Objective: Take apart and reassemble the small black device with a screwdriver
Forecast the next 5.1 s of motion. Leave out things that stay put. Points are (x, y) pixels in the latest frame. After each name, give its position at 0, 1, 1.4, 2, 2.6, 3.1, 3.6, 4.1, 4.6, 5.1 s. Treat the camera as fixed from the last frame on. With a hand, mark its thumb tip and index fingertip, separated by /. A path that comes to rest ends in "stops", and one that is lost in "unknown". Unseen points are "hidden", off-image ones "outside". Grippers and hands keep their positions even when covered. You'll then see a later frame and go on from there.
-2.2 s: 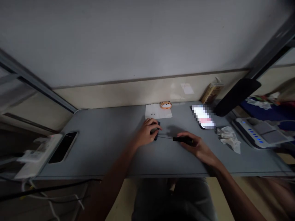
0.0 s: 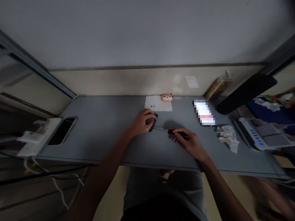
black and yellow screwdriver: (173, 132) (173, 132) (173, 132) (191, 114) (169, 103) (168, 103) stops
small black device case base: (152, 122) (150, 122) (150, 121) (158, 121) (161, 122) stops
left hand: (153, 120)/(156, 121) (151, 131)/(151, 115) (152, 131)/(151, 116) (150, 122)/(152, 122) (150, 112)/(151, 116) (152, 115)/(153, 115) stops
right hand: (174, 133)/(171, 133) (174, 133)/(171, 134) (173, 133)/(171, 134) (196, 114)/(200, 113) (169, 92)/(173, 97) (172, 92)/(176, 97) stops

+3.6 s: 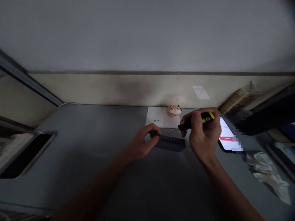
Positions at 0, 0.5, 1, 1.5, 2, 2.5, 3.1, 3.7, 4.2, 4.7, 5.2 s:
black and yellow screwdriver: (186, 126) (185, 127) (186, 128) (187, 127) (190, 125) (199, 118) (220, 116) (191, 124) (190, 124) (202, 122) (204, 122)
small black device case base: (170, 144) (169, 143) (170, 143) (169, 142) (168, 143) (168, 141) (167, 141) (168, 143) (170, 150) (171, 144) (170, 150)
left hand: (158, 136)/(158, 137) (158, 137)/(158, 137) (157, 135)/(157, 136) (159, 137)/(160, 137) (160, 135)/(159, 136) (150, 122)/(153, 121) (163, 137)/(162, 133) (163, 156)/(167, 133) (171, 169)/(174, 145) (177, 162)/(169, 142) (162, 162)/(169, 146)
right hand: (195, 108)/(199, 115) (195, 111)/(197, 117) (195, 112)/(199, 118) (196, 110)/(200, 116) (202, 108)/(204, 114) (215, 102)/(211, 112) (239, 101)/(238, 110) (183, 115)/(187, 123) (190, 110)/(191, 116) (208, 106)/(208, 114) (198, 111)/(199, 117)

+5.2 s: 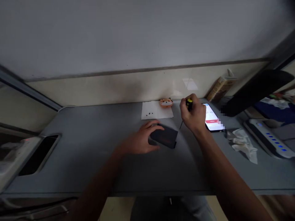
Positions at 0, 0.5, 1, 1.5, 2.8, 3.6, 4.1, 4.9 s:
black and yellow screwdriver: (187, 108) (178, 112) (171, 120) (180, 112) (177, 115) (181, 110) (164, 117) (163, 117)
small black device case base: (164, 136) (162, 131) (157, 131) (156, 129) (158, 132) (154, 131) stops
green circuit board: hidden hidden hidden (157, 129) (160, 131) (148, 120) (163, 153) (161, 150)
left hand: (157, 146)/(162, 132) (161, 139)/(163, 124) (161, 142)/(161, 122) (154, 137)/(153, 126) (160, 139)/(161, 125) (149, 128)/(149, 113) (161, 161)/(165, 143) (137, 131)/(139, 124)
right hand: (182, 100)/(183, 104) (172, 104)/(175, 109) (166, 113)/(167, 117) (182, 99)/(182, 107) (179, 102)/(179, 109) (187, 96)/(185, 104) (161, 109)/(163, 112) (162, 109)/(163, 111)

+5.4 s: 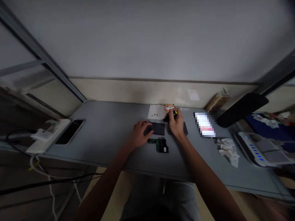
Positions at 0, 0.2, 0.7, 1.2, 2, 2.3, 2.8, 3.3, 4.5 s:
black and yellow screwdriver: (168, 117) (170, 116) (183, 112) (189, 112) (184, 114) (183, 115) (185, 114) stops
left hand: (151, 130)/(152, 125) (154, 127)/(154, 126) (162, 117)/(163, 118) (162, 112)/(163, 113) (150, 121)/(148, 125) (157, 124)/(157, 125) (171, 149)/(169, 145) (151, 117)/(150, 121) (147, 116)/(144, 123)
right hand: (170, 109)/(170, 113) (175, 106)/(173, 112) (194, 101)/(189, 108) (203, 102)/(195, 109) unknown

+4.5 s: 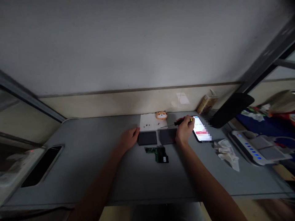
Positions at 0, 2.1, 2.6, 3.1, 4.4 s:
black and yellow screwdriver: (179, 122) (163, 134) (178, 131) (176, 132) (174, 157)
left hand: (139, 128)/(136, 137) (140, 129)/(139, 136) (138, 127)/(135, 136) (141, 133)/(137, 141) (135, 137)/(136, 139)
right hand: (188, 114)/(185, 118) (153, 127)/(158, 138) (186, 111)/(177, 123) (187, 112)/(177, 124) (160, 163)/(158, 157)

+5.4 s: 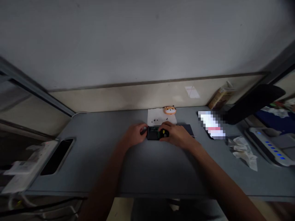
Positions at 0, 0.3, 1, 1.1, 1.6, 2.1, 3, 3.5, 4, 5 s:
black and yellow screwdriver: (174, 134) (175, 134) (177, 132) (177, 132) (176, 134) (176, 135) (176, 135) (204, 119) (197, 116) (186, 116)
green circuit board: (157, 131) (157, 131) (158, 131) (158, 131) (157, 131) (158, 132) (159, 134) (162, 134) stops
left hand: (145, 132)/(148, 130) (146, 131)/(148, 129) (147, 130)/(149, 129) (147, 130)/(149, 129) (147, 131)/(148, 130) (148, 130)/(149, 129) (148, 132)/(149, 131) (161, 136)/(162, 128) (163, 142)/(164, 127) (164, 142)/(166, 128)
right hand: (161, 139)/(158, 132) (161, 140)/(158, 131) (164, 136)/(161, 131) (163, 136)/(161, 131) (161, 137)/(160, 133) (162, 140)/(160, 131) (163, 141)/(161, 134) (202, 107)/(197, 106) (208, 103)/(196, 112) (197, 105)/(187, 115)

